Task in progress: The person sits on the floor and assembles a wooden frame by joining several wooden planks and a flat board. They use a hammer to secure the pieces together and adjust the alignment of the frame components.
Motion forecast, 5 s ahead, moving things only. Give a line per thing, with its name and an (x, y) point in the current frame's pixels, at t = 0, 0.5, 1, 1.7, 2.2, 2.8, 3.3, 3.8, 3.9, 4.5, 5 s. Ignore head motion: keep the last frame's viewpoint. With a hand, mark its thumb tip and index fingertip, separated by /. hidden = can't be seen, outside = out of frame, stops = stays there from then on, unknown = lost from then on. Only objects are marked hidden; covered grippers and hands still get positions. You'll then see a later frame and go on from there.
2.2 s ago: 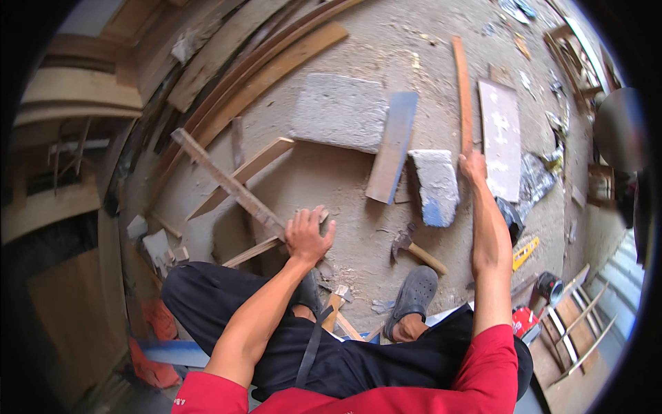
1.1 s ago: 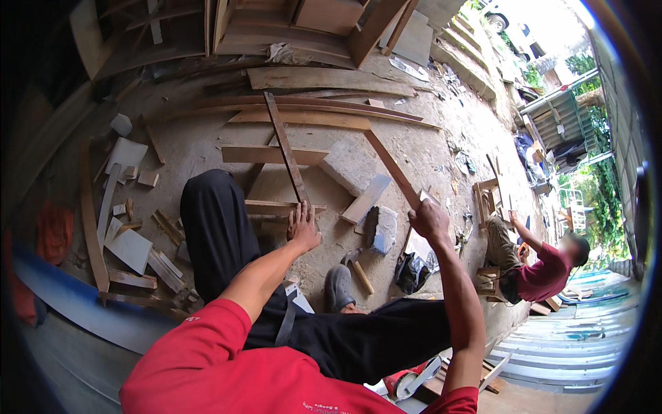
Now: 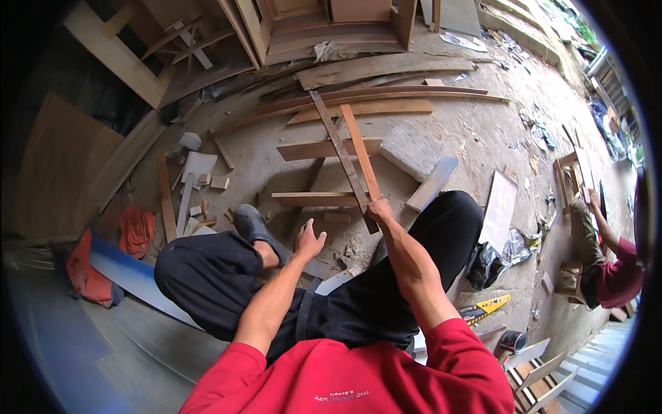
orange-brown wooden strip: (362, 155) (362, 161) (367, 171) (366, 171) (366, 171) (369, 166) (450, 201) (448, 213) (447, 213) (434, 219) (435, 212)
left hand: (322, 235)/(308, 219) (341, 230)/(330, 221) (367, 229)/(363, 230) (370, 241)/(363, 236) (369, 241)/(355, 232) (371, 242)/(357, 233) (370, 241)/(356, 232) (365, 240)/(345, 213) stops
right hand: (369, 200)/(377, 205) (372, 206)/(379, 218) (368, 231)/(372, 232) (371, 233)/(371, 233) (371, 232)/(371, 232) (377, 212)/(382, 226) (428, 224)/(423, 241) (417, 252)/(429, 258) (418, 257)/(430, 261) (408, 276)/(412, 273) (411, 258)/(423, 259)

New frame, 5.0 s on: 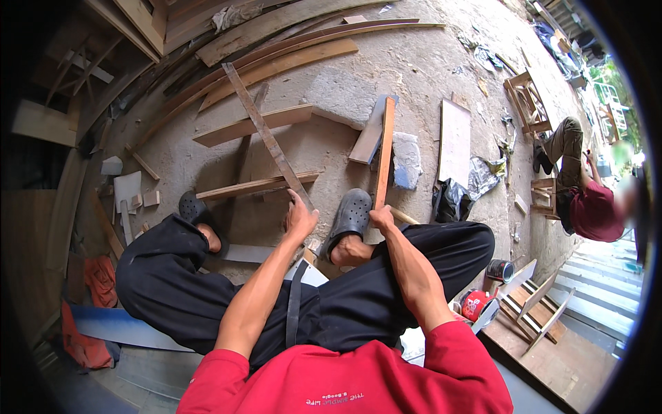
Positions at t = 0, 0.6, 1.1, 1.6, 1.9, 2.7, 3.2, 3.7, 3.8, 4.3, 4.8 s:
wooden frame with two shelf boards: (260, 150) (255, 148) (246, 145) (256, 148) (257, 151) (255, 156) (258, 145) (257, 140) (258, 140) (257, 142) (265, 144)
claw hammer with wooden handle: (401, 215) (401, 215) (401, 215) (401, 215) (401, 215) (401, 215) (412, 212) (421, 213) (441, 217) (484, 225) (503, 203)
left hand: (318, 210)/(287, 189) (299, 172)/(282, 184) (283, 174)/(276, 183) (299, 186)/(287, 191) (304, 189)/(290, 193) (308, 190)/(280, 181) (332, 199)/(306, 177) (334, 195)/(312, 176) (332, 196)/(310, 177) (328, 198)/(309, 178) (328, 191)/(313, 177)
right hand: (371, 213)/(384, 210) (364, 202)/(386, 191) (331, 171)/(351, 157) (296, 146)/(311, 110) (298, 136)/(306, 102) (386, 197)/(390, 199) (392, 217)/(394, 212) (404, 224)/(412, 226) (420, 225)/(425, 232) (476, 215)/(470, 214) (481, 210)/(478, 206)

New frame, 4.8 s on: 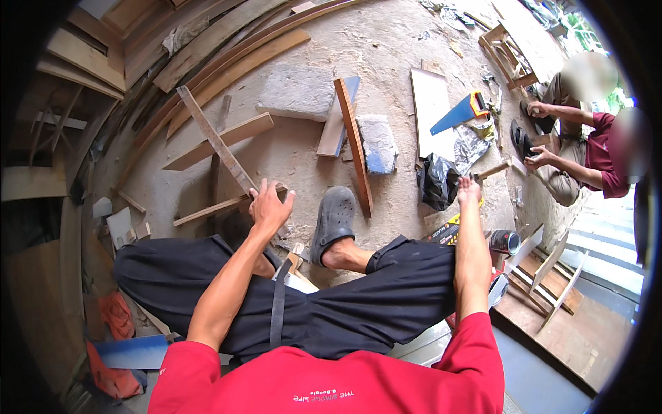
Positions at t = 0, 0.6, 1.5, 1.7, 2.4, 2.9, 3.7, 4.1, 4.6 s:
wooden frame with two shelf boards: (221, 162) (222, 167) (171, 173) (159, 170) (190, 163) (219, 169) (205, 154) (203, 146) (203, 143)
claw hammer with wooden handle: (488, 173) (425, 217) (425, 217) (425, 217) hidden hidden hidden hidden hidden
left hand: (293, 195)/(277, 183) (239, 164)/(232, 168) (185, 165)/(196, 178) (167, 174)/(182, 187) (225, 171)/(231, 176) (177, 228)/(194, 202) (143, 182)/(153, 184) (153, 178)/(155, 184) (154, 172)/(155, 180)
right hand: (471, 179)/(467, 175) (275, 208)/(284, 203) (255, 223)/(254, 202) (241, 228)/(239, 203) (254, 115)/(262, 114) (288, 138)/(293, 130) (271, 92)/(289, 96) (264, 90)/(281, 98) (265, 86)/(283, 102)

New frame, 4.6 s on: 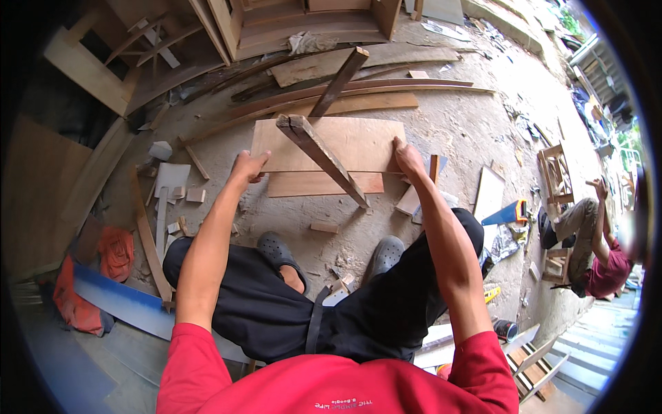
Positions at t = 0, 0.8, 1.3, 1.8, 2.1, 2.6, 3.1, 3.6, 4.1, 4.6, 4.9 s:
left hand: (271, 151)/(262, 158) (269, 155)/(259, 162) (281, 144)/(266, 127) (317, 120)/(309, 111) stops
right hand: (397, 137)/(400, 156) (394, 154)/(402, 140) (393, 157)/(401, 142) (391, 157)/(399, 141) (389, 158)/(397, 144) (388, 162)/(397, 146) (386, 163)/(396, 148) (387, 163)/(396, 147) (390, 163)/(399, 147) (390, 168)/(398, 148) (388, 168)/(399, 151)

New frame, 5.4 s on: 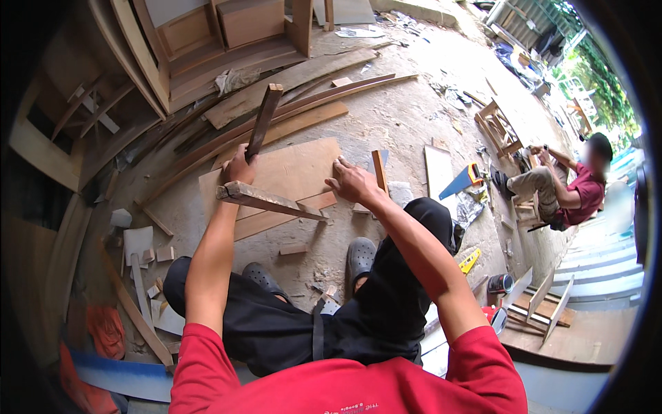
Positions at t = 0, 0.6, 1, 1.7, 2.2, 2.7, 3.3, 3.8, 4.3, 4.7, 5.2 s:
wooden frame with two shelf boards: (274, 186) (278, 186) (279, 183) (295, 182) (281, 200) (234, 205) (222, 227) (214, 226) (215, 223) (207, 235) (202, 223)
left hand: (257, 156)/(249, 147) (263, 155)/(246, 136) (242, 128)/(247, 127) (223, 201)/(258, 184) (232, 164)/(254, 178) (170, 153)/(194, 168) (136, 185)/(164, 186) (116, 183)/(139, 190) (169, 250)/(164, 254) (195, 268)/(184, 273) (220, 266)/(204, 264)
right hand: (329, 181)/(339, 160) (327, 191)/(339, 168) (334, 195)/(339, 164) (332, 185)/(335, 167) (329, 172)/(336, 155) (323, 168)/(335, 155) (293, 241)/(296, 216) (280, 227)/(290, 216) (268, 226)/(283, 229) (256, 240)/(270, 243) (242, 241)/(254, 246)

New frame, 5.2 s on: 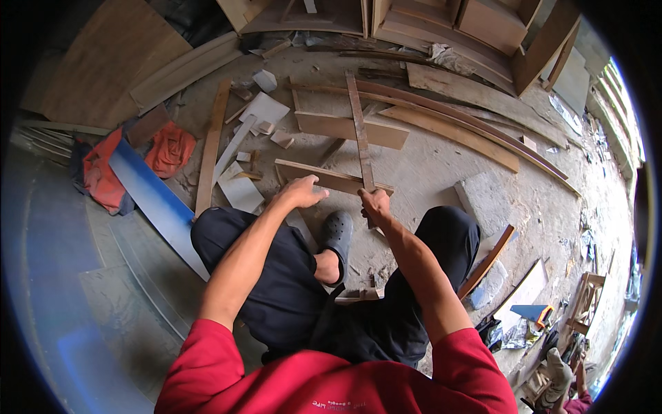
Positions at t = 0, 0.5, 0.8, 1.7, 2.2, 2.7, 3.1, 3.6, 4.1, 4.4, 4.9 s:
wooden frame with two shelf boards: (346, 148) (338, 140) (338, 144) (326, 146) (312, 144) (311, 143) (312, 150) (331, 129) stops
orange-brown wooden strip: (486, 264) (486, 264) (486, 264) (486, 264) (486, 264) (486, 264) (486, 264) (486, 264) (486, 264) (497, 276) (511, 289)
left hand: (326, 194)/(313, 178) (347, 213)/(333, 196) (350, 212)/(346, 208) (330, 186)/(317, 189) (294, 176)/(279, 169) (287, 189)/(278, 179) (335, 167)/(325, 146) (453, 241)/(458, 218) (444, 253)/(449, 236) (415, 256)/(419, 241) (432, 261)/(437, 248)
right hand: (360, 191)/(366, 204) (332, 180)/(338, 194) (333, 186)/(340, 198) (395, 222)/(405, 217) (408, 230)/(416, 227) (413, 236)/(419, 235) (428, 246)/(434, 244) (450, 297)/(454, 297) (445, 314)/(448, 321) (440, 297)/(446, 305) (457, 303)/(453, 310)

